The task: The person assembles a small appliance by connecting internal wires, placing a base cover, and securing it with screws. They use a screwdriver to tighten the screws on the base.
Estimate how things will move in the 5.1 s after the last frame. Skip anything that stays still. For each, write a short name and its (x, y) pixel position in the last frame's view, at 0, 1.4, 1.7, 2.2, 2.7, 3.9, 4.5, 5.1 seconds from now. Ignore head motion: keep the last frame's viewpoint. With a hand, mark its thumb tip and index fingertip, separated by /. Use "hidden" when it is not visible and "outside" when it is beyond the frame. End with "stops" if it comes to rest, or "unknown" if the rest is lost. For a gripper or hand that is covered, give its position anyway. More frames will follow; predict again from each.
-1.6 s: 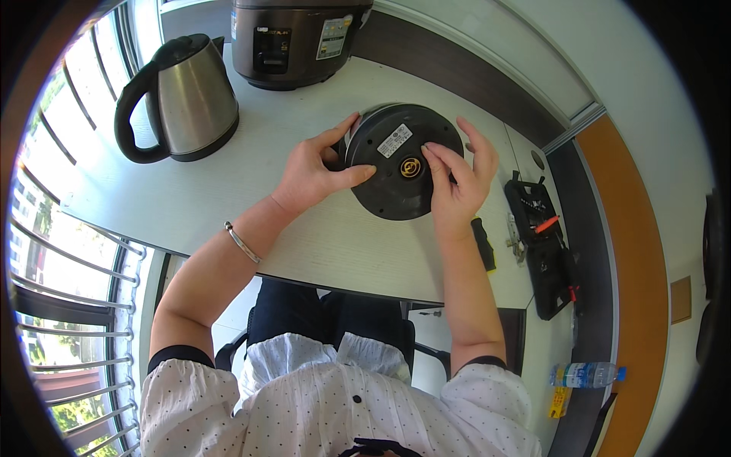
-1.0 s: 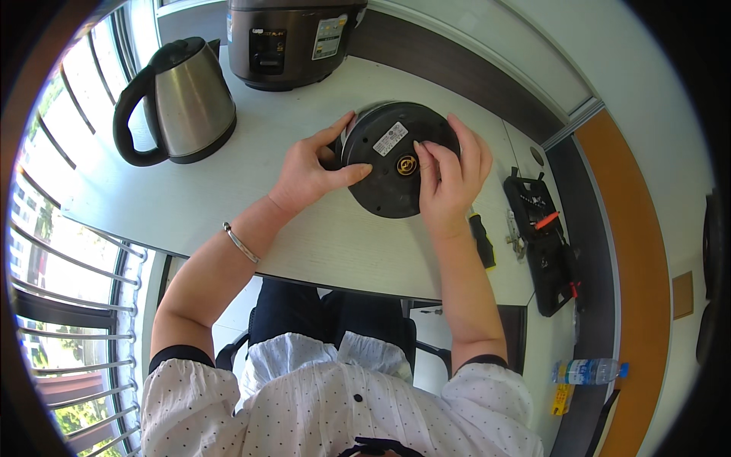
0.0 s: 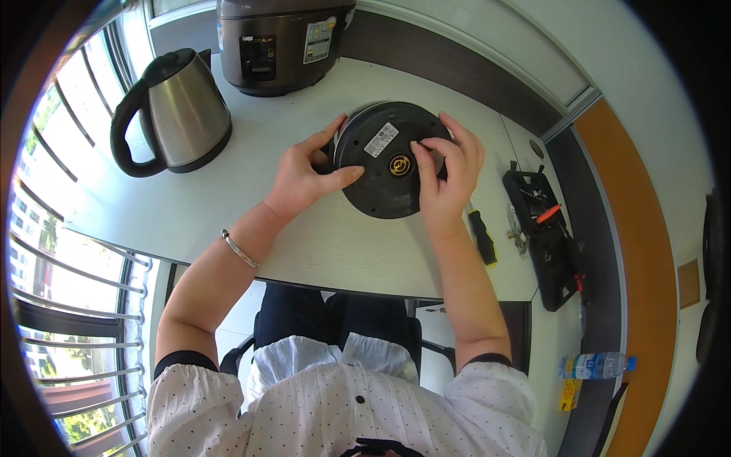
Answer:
steel kettle with labeled black base: (392, 158) (391, 160) (390, 161) (389, 162) (388, 161) (360, 135) stops
black and yellow screwdriver: (475, 219) (475, 219) (475, 219) (475, 219) (475, 219) (476, 213) (517, 152) (523, 165)
small silver screw: (413, 142) hidden hidden (413, 149) (414, 148) (386, 115) stops
left hand: (355, 173)/(340, 119) (356, 177)/(340, 122) (354, 176)/(339, 121) (352, 178)/(337, 123) (350, 177)/(337, 122) (323, 147)/(307, 106) (326, 146)/(304, 107) (327, 151)/(305, 112)
right hand: (415, 145)/(427, 145) (411, 149)/(424, 145) (415, 154)/(422, 148) (415, 155)/(423, 148) (415, 155)/(426, 148) (471, 234)/(466, 220) (538, 193)/(508, 132) (476, 166)/(513, 161)

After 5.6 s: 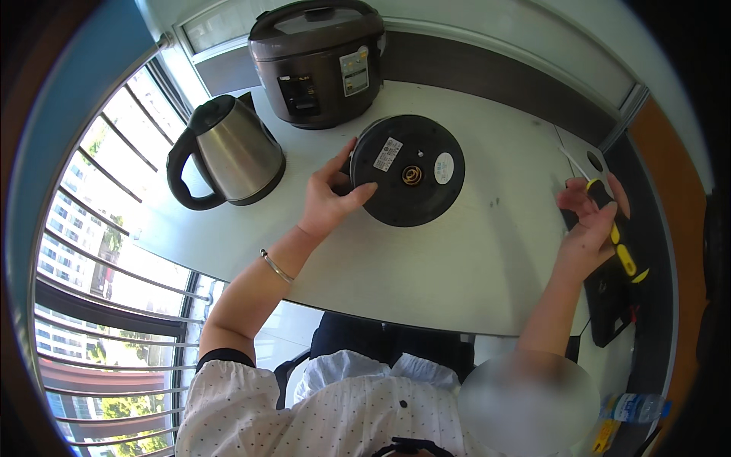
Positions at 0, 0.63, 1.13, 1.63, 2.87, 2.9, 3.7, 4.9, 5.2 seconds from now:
black and yellow screwdriver: (598, 192) (510, 253) (498, 251) (497, 249) (486, 249) (485, 250) (485, 235) (498, 212) (497, 206)
right hand: (607, 198)/(605, 175) (491, 251)/(493, 239) (479, 250)/(482, 238) (476, 248)/(479, 236) (455, 238)/(469, 228) (455, 237)/(467, 229) (468, 238)/(474, 221) (474, 214)/(488, 190) (475, 211)/(489, 182)

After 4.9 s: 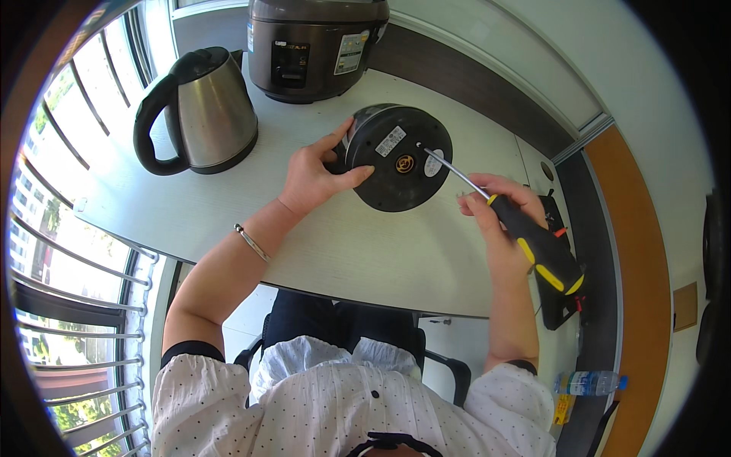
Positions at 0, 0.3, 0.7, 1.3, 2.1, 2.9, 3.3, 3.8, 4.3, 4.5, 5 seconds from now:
black and yellow screwdriver: (498, 203) (504, 198) (499, 203) (503, 194) (502, 201) (510, 195) (518, 173) (491, 209) (495, 207) (497, 206) (487, 222)
right hand: (471, 203)/(487, 184) (478, 200)/(493, 178) (468, 199)/(494, 190) (481, 194)/(490, 176) (472, 185)/(475, 173) (474, 174)/(486, 170) (479, 157)/(486, 156) (450, 192)/(460, 176) (453, 178)/(466, 185) (458, 174)/(463, 169) (455, 188)/(453, 176)

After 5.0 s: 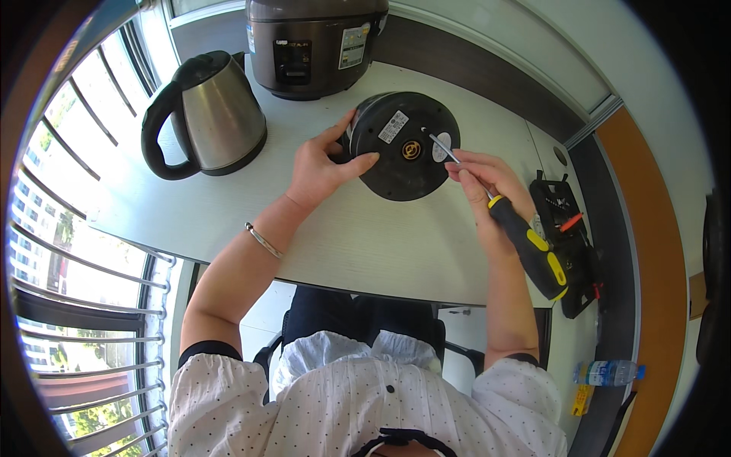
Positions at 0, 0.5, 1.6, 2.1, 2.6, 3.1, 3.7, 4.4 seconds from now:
black and yellow screwdriver: (498, 207) (522, 180) (439, 338) (439, 341) (495, 237) (491, 230) (484, 222) (497, 197)
right hand: (464, 173)/(461, 162) (497, 151)/(487, 152) (418, 314)/(425, 307) (426, 355)/(425, 355) (480, 245)/(498, 231) unknown

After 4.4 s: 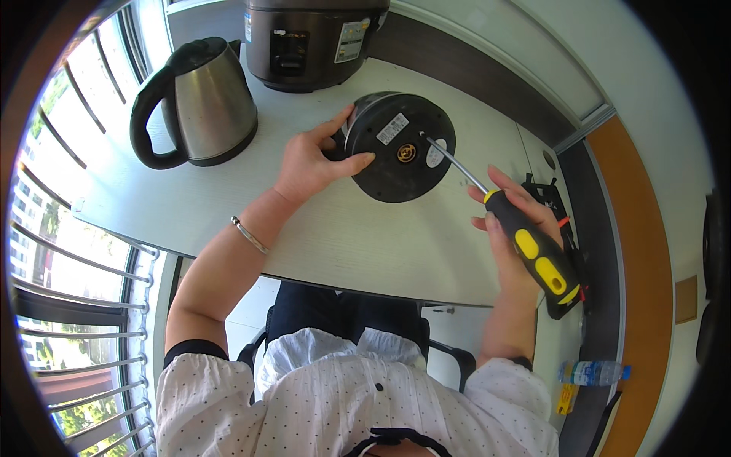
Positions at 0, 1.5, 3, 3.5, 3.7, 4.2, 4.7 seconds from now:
black and yellow screwdriver: (495, 201) (506, 186) (507, 187) (512, 185) (515, 184) (512, 188) (507, 191)
right hand: (487, 220)/(507, 193) (488, 192)/(511, 173) (488, 195)/(507, 170) (487, 190)/(510, 167) (498, 188)/(510, 161) (485, 188)/(511, 172) (488, 192)/(513, 177)

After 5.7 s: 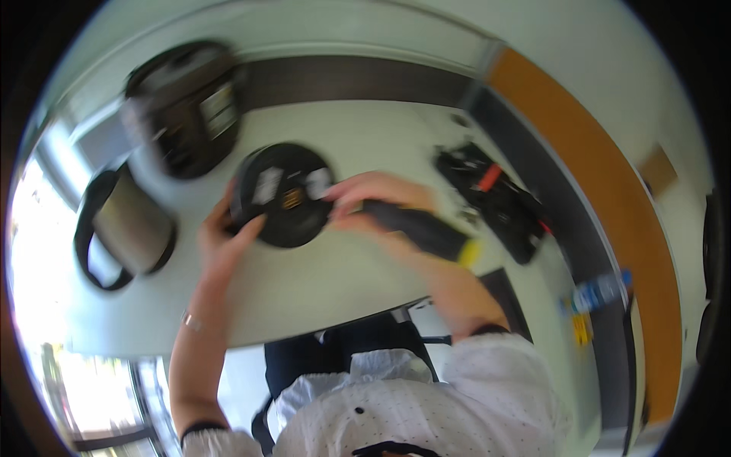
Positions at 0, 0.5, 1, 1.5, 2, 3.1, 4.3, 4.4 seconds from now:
black and yellow screwdriver: (371, 208) (360, 201) (372, 190) (377, 179) (365, 164) (378, 185) (370, 193) (374, 187)
left hand: (258, 220)/(236, 181) (253, 218)/(231, 179) (265, 220)/(236, 177) (258, 212)/(236, 175) (242, 214)/(223, 180) (262, 216)/(235, 176) unknown
right hand: (340, 227)/(339, 207) (320, 218)/(335, 195) (344, 198)/(348, 176) (356, 196)/(353, 145) (335, 177)/(340, 150) (362, 203)/(374, 175) (356, 209)/(360, 180) (354, 201)/(364, 177)

